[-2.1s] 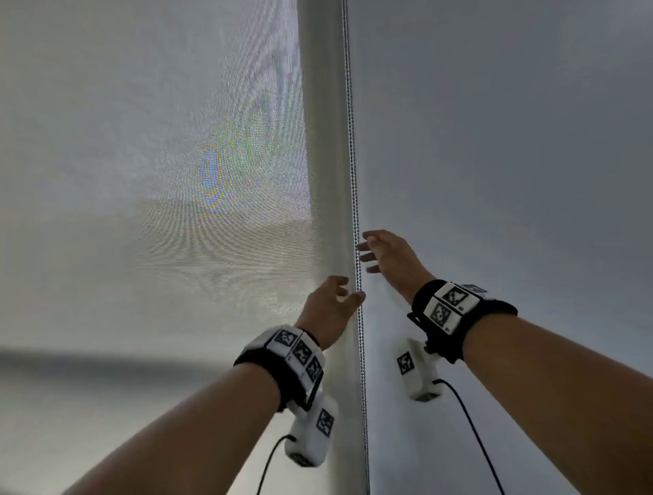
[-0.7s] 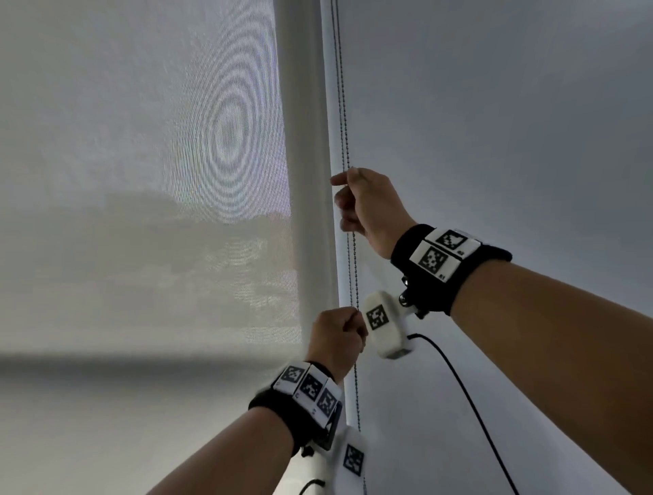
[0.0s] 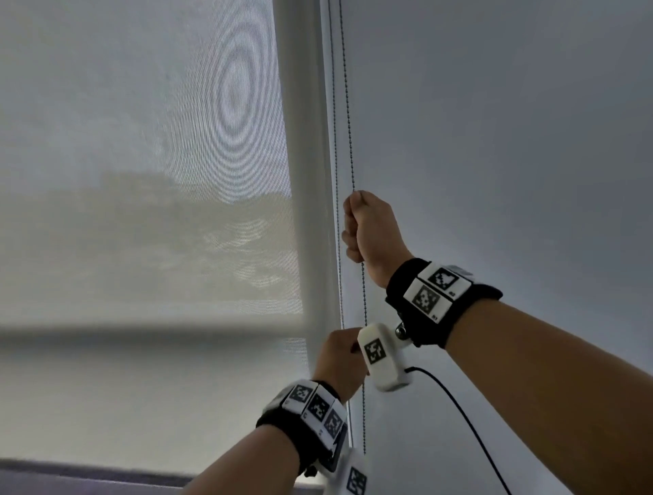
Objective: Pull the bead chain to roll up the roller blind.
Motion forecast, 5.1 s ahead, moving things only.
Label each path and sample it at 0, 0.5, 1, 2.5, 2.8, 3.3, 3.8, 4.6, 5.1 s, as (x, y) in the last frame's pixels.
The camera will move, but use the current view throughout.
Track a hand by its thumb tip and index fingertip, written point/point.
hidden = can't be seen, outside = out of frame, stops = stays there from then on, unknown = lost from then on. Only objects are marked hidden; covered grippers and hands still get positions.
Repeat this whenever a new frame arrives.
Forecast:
metal bead chain: (362, 265) (360, 263) (367, 296) (377, 287) (375, 294) (376, 289) (363, 285) (372, 289) (369, 284)
grey roller blind: (163, 235) (159, 236) (176, 255) (170, 210) (176, 201) (188, 188) (182, 169) (152, 140) (162, 109)
left hand: (369, 353)/(372, 357) (353, 317)/(372, 317) (359, 244)/(388, 255) (361, 316)/(378, 323) (355, 238)/(386, 251) (372, 247)/(377, 289) (366, 300)/(374, 335) (360, 324)/(384, 335) (357, 246)/(391, 260)
right hand: (356, 202)/(352, 216) (363, 276)/(361, 300) (367, 308)/(372, 330) (372, 247)/(376, 278) (374, 303)/(380, 330) (372, 345)/(381, 378) (381, 248)/(358, 257) (367, 218)/(371, 246) (370, 312)/(374, 343)

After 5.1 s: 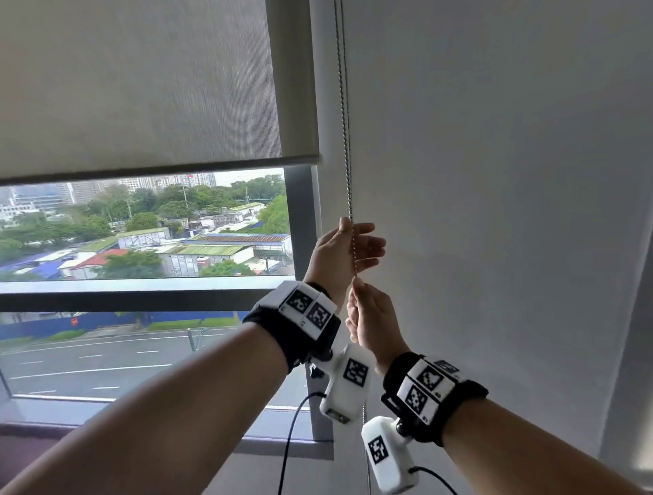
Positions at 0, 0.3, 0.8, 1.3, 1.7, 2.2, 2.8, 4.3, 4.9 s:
metal bead chain: (354, 255) (357, 270) (347, 240) (352, 246) (359, 259) (365, 247) (358, 251) (357, 250) (360, 265)
grey roller blind: (157, 87) (162, 78) (159, 60) (163, 31) (155, 30) hidden hidden hidden hidden
left hand: (343, 219)/(374, 233) (348, 209)/(366, 222) (345, 272)/(355, 268) (354, 327)/(363, 335) (351, 310)/(368, 312) (346, 207)/(372, 216) (347, 263)/(359, 241) (339, 284)/(361, 290) (352, 207)/(374, 221)
right hand: (355, 281)/(357, 308) (361, 304)/(368, 332) (367, 259)/(349, 274) (348, 154)/(328, 167) (353, 181)/(347, 198) (365, 252)/(362, 277) (370, 299)/(358, 317) (355, 226)/(361, 248) (364, 299)/(367, 321)

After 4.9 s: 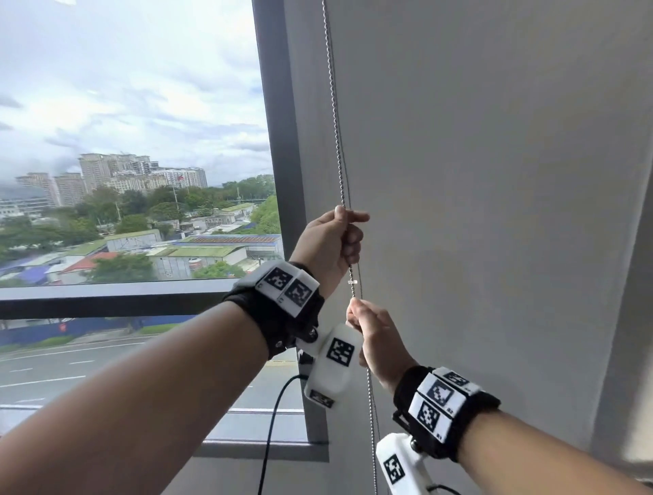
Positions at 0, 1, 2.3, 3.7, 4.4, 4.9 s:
metal bead chain: (351, 265) (340, 241) (346, 247) (344, 244) (352, 228) (341, 219)
left hand: (342, 206)/(365, 220) (347, 296)/(355, 306) (341, 217)/(352, 231) (353, 333)/(368, 333) (339, 189)/(353, 208) (321, 215)/(328, 216)
right hand: (355, 300)/(359, 323) (332, 161)/(316, 173) (352, 305)/(357, 331) (338, 166)/(340, 183) (348, 195)/(342, 218) (342, 293)/(337, 311)

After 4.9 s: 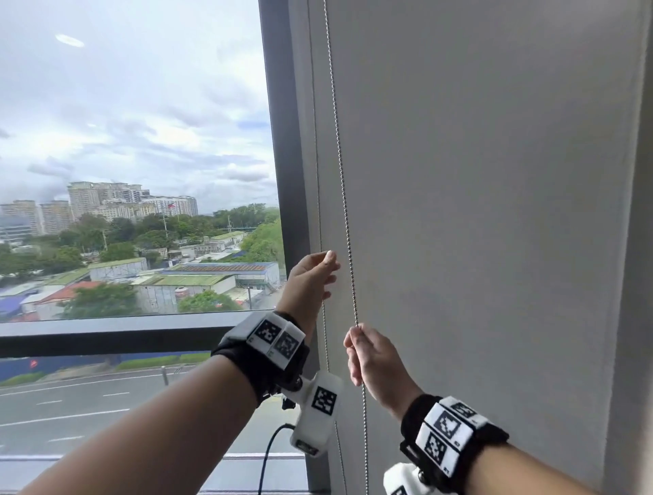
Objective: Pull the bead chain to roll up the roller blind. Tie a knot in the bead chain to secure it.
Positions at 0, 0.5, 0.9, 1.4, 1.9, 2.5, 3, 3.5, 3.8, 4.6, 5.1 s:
metal bead chain: (350, 255) (331, 251) (313, 258) (296, 267) (319, 251) (317, 250) (317, 249) (319, 260) (327, 261) (320, 255) (299, 257)
left hand: (332, 253)/(339, 253) (314, 282)/(300, 275) (323, 277)/(315, 268) (300, 279)/(308, 286) (321, 279)/(331, 289) (322, 264)/(339, 260) (326, 260)/(341, 267) (328, 262)/(341, 266) (332, 259)/(344, 262) (337, 285)/(330, 268) (311, 277)/(314, 282)
right hand: (353, 329)/(348, 348) (319, 315)/(322, 298) (306, 299)/(300, 290) (328, 318)/(341, 322) (325, 247)/(315, 254) (317, 273)/(311, 263) (326, 261)/(316, 259) (336, 271)/(319, 266) (320, 288)/(318, 283) (347, 218)/(359, 229) (395, 258)/(411, 270)

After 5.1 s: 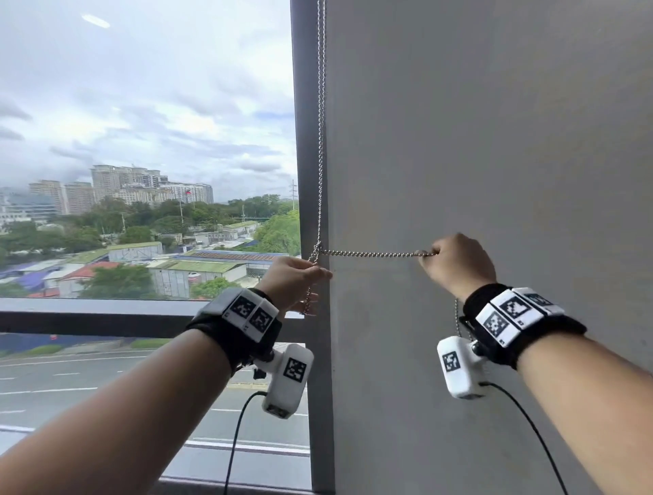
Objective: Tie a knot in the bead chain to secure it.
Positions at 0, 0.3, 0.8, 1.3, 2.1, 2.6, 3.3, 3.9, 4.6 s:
metal bead chain: (319, 249) (315, 250) (333, 256) (340, 269) (349, 288) (347, 278) (356, 249) (369, 233) (366, 240)
left hand: (332, 271)/(334, 277) (330, 258)/(340, 275) (337, 262)/(336, 278) (341, 277)/(338, 266) (353, 272)/(355, 281) (349, 274)/(358, 282) (363, 274)/(367, 287) (348, 254)/(338, 243) (373, 259)/(378, 266)
right hand: (424, 256)/(443, 270) (383, 309)/(390, 319) (338, 271)/(331, 281) (356, 342)/(359, 358) (359, 368)/(362, 386) (383, 326)/(404, 340) (351, 241)/(344, 255) (361, 233)/(357, 242) (356, 237)/(354, 242)

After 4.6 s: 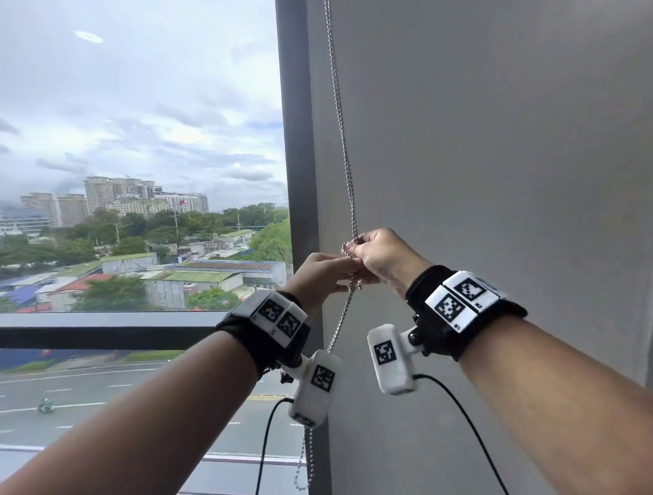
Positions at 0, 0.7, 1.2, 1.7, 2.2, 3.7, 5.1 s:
metal bead chain: (353, 248) (360, 255) (372, 256) (360, 267) (365, 268) (329, 303) (334, 297)
left hand: (360, 266)/(365, 274) (334, 266)/(333, 252) (295, 284)/(293, 296) (352, 288)/(347, 300) (357, 282)/(358, 295) (325, 329)/(334, 339) (336, 425)/(344, 439)
right hand: (344, 246)/(342, 250) (347, 244)/(360, 268) (365, 248)/(363, 260) (350, 269)/(352, 290) (355, 271)/(351, 284) (326, 321)/(323, 311) (328, 249)/(317, 257)

